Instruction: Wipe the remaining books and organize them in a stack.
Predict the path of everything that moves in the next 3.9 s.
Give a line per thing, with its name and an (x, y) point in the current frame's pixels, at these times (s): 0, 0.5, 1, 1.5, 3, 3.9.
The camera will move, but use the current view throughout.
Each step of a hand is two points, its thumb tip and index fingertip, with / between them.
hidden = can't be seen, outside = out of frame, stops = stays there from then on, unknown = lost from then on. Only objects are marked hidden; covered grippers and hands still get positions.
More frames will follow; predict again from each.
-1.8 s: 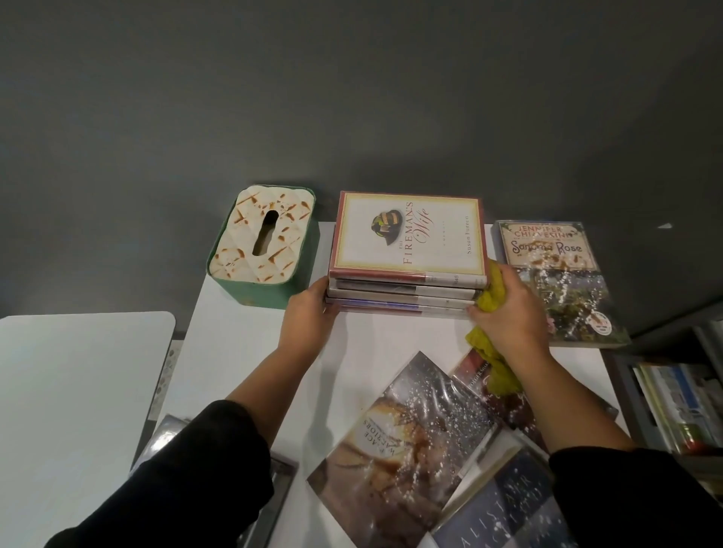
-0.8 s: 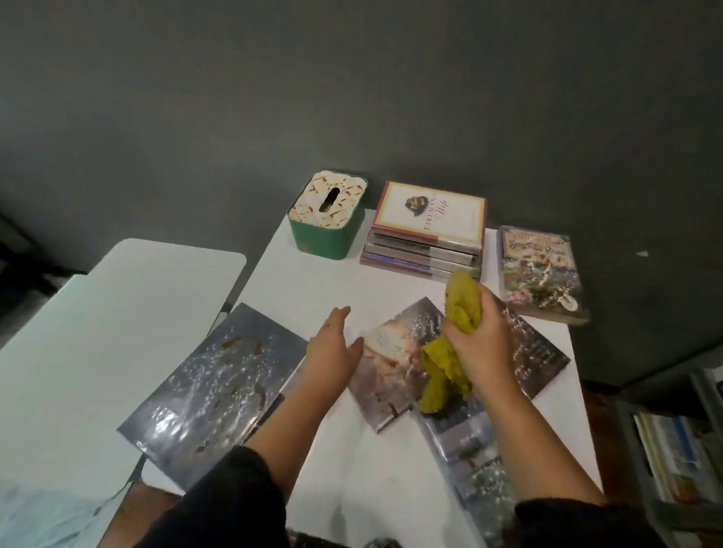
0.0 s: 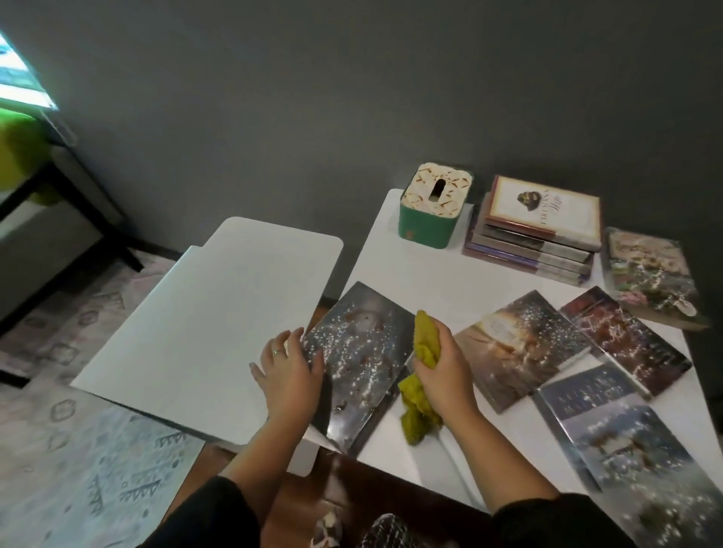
yellow-green cloth: (419, 379) (393, 391) (389, 395) (449, 385) (569, 340) (586, 237)
black hardcover book (Breakaway): (357, 364) (361, 365) (366, 355) (365, 338) (459, 246) (454, 255)
left hand: (318, 347)/(298, 326) (294, 376)/(288, 394) (303, 365)/(313, 359) (298, 314)/(311, 318) (463, 200)/(516, 201) (450, 212)/(488, 208)
right hand: (412, 355)/(426, 313) (385, 369)/(403, 330) (379, 368)/(403, 333) (459, 347)/(482, 331) (601, 262)/(558, 267) (572, 262)/(583, 217)

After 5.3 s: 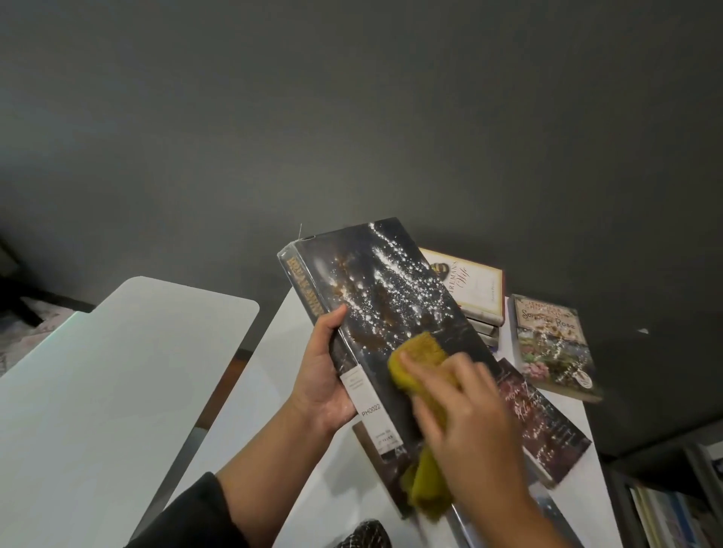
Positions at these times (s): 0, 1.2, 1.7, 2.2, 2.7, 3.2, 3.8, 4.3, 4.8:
yellow-green cloth: (420, 390) (464, 379) (426, 383) (416, 396) (414, 389) (401, 386) (421, 397) (420, 393) (449, 373)
black hardcover book (Breakaway): (384, 333) (384, 338) (390, 337) (392, 339) (397, 338) (392, 336) (406, 341) (415, 352) (409, 354)
left hand: (351, 307)/(393, 308) (356, 306)/(397, 306) (347, 298)/(406, 308) (345, 299)/(405, 309) (346, 297)/(408, 306) (347, 297)/(407, 306) (354, 299)/(420, 312) (361, 306)/(423, 320) (352, 309)/(413, 320)
right hand: (411, 403)/(402, 356) (455, 358)/(454, 324) (416, 378)/(409, 340) (402, 397)/(392, 350) (403, 407)/(396, 360) (392, 397)/(383, 354) (407, 396)/(400, 357) (407, 397)/(404, 357) (434, 373)/(434, 340)

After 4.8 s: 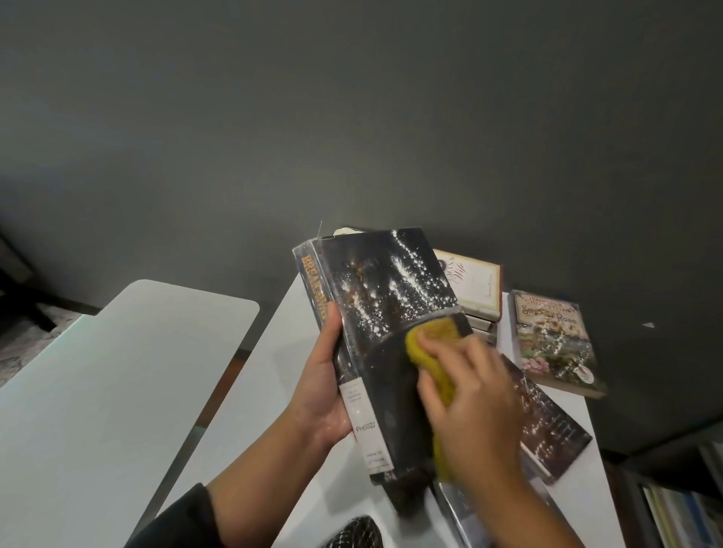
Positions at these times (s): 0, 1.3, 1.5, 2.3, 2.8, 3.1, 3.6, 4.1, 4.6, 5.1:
yellow-green cloth: (436, 367) (401, 390) (470, 350) (400, 375) (405, 369) (427, 360) (455, 358) (445, 347) (440, 350) (431, 348)
black hardcover book (Breakaway): (395, 348) (397, 350) (395, 349) (401, 357) (405, 360) (403, 364) (402, 368) (410, 373) stops
left hand: (339, 304)/(399, 314) (336, 302)/(403, 318) (335, 304)/(395, 312) (346, 306)/(403, 323) (348, 305)/(406, 324) (343, 313)/(402, 327) (344, 317)/(395, 324) stops
right hand: (422, 367)/(422, 334) (393, 391)/(382, 352) (459, 331)/(455, 300) (388, 378)/(376, 337) (402, 366)/(379, 323) (428, 360)/(403, 322) (446, 342)/(433, 305) (436, 335)/(426, 297) (428, 339)/(419, 304) (414, 333)/(405, 302)

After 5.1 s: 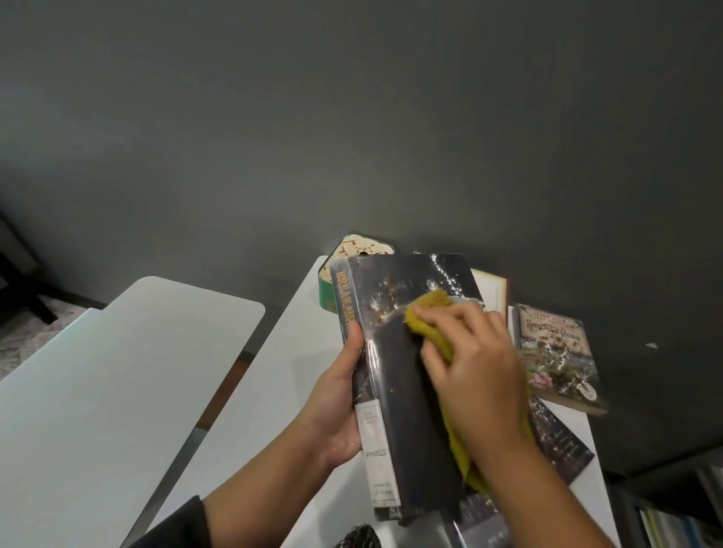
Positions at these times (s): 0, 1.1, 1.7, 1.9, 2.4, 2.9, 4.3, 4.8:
yellow-green cloth: (443, 356) (499, 378) (468, 367) (440, 383) (446, 378) (444, 385) (462, 341) (435, 348)
black hardcover book (Breakaway): (424, 380) (418, 380) (425, 384) (432, 388) (438, 389) (443, 394) (455, 409) (452, 409)
left hand: (361, 323)/(410, 335) (357, 323)/(399, 332) (404, 406)/(412, 367) (415, 408)/(423, 372) (420, 413)/(430, 374) (426, 418)/(435, 380) (432, 436)/(440, 390) (433, 437)/(442, 396)
right hand: (427, 341)/(419, 310) (487, 342)/(483, 317) (451, 362)/(447, 334) (428, 355)/(413, 326) (434, 366)/(422, 332) (428, 381)/(421, 347) (450, 312)/(448, 286) (415, 329)/(410, 307)

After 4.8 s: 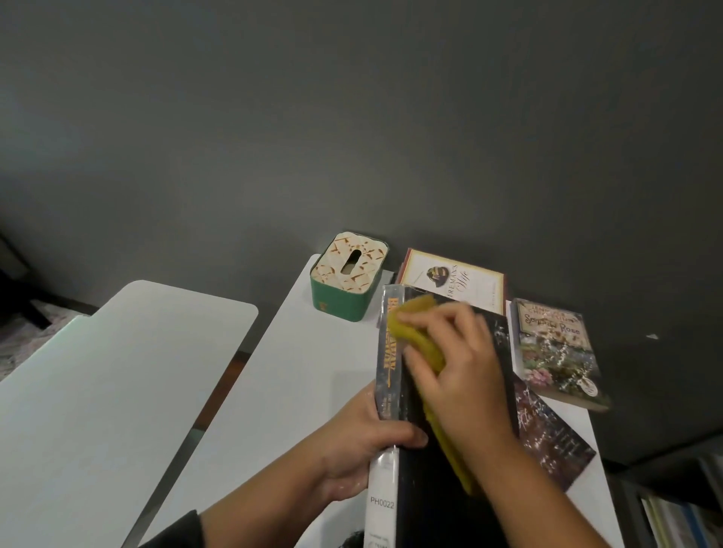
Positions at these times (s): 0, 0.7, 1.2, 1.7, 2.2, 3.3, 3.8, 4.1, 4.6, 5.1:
yellow-green cloth: (427, 356) (422, 381) (444, 356) (474, 300) (494, 324) (409, 421) (387, 414) (431, 322) (413, 317) (418, 517)
black hardcover book (Breakaway): (446, 420) (440, 429) (433, 425) (439, 432) (435, 428) (384, 393) (380, 397) (382, 409) (369, 421) (348, 371)
left hand: (427, 451)/(436, 406) (420, 451)/(426, 402) (405, 454)/(413, 407) (407, 467)/(419, 415) (402, 460)/(415, 409) (337, 358)/(364, 360) (338, 359)/(361, 358) (333, 372)/(353, 353) (329, 398)/(339, 370) (295, 337)/(307, 321)
right hand: (406, 336)/(401, 313) (405, 378)/(393, 360) (410, 338)/(406, 318) (462, 302)/(468, 287) (486, 304)/(494, 293) (374, 419)/(362, 400) (343, 409)/(337, 389) (424, 331)/(430, 317) (407, 303)/(410, 288) (401, 384)/(375, 378)

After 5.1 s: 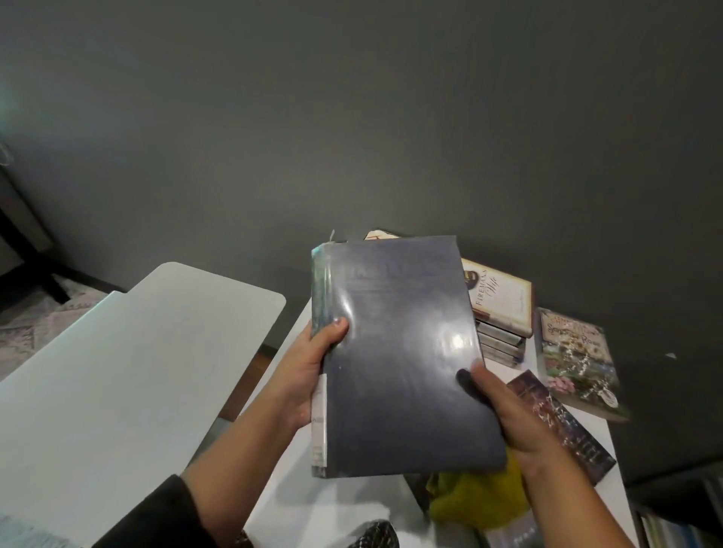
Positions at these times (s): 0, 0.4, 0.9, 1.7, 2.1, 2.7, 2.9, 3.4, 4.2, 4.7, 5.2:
yellow-green cloth: (477, 495) (439, 341) (492, 384) (386, 390) (392, 362) (439, 363) (439, 349) (449, 344) (519, 365) (464, 377) (446, 400)
black hardcover book (Breakaway): (403, 358) (387, 343) (391, 357) (415, 352) (421, 366) (427, 377) (427, 376) (430, 375) (419, 332) (398, 341) (380, 362)
left hand: (354, 323)/(358, 309) (293, 282)/(365, 309) (341, 324)/(366, 317) (346, 323)/(374, 322) (382, 375)/(389, 342) (378, 400)/(393, 351) (385, 403)/(394, 347) (385, 395)/(399, 355) (365, 328)/(368, 295) (350, 349)/(373, 312) (328, 387)/(357, 349)
right hand: (466, 371)/(427, 367) (432, 400)/(417, 340) (462, 339)/(462, 271) (373, 379)/(360, 344) (380, 344)/(375, 314) (393, 319)/(389, 309) (393, 319)/(389, 311) (398, 287)/(387, 286) (479, 330)/(486, 296) (444, 351)/(454, 315) (438, 372)/(445, 335)

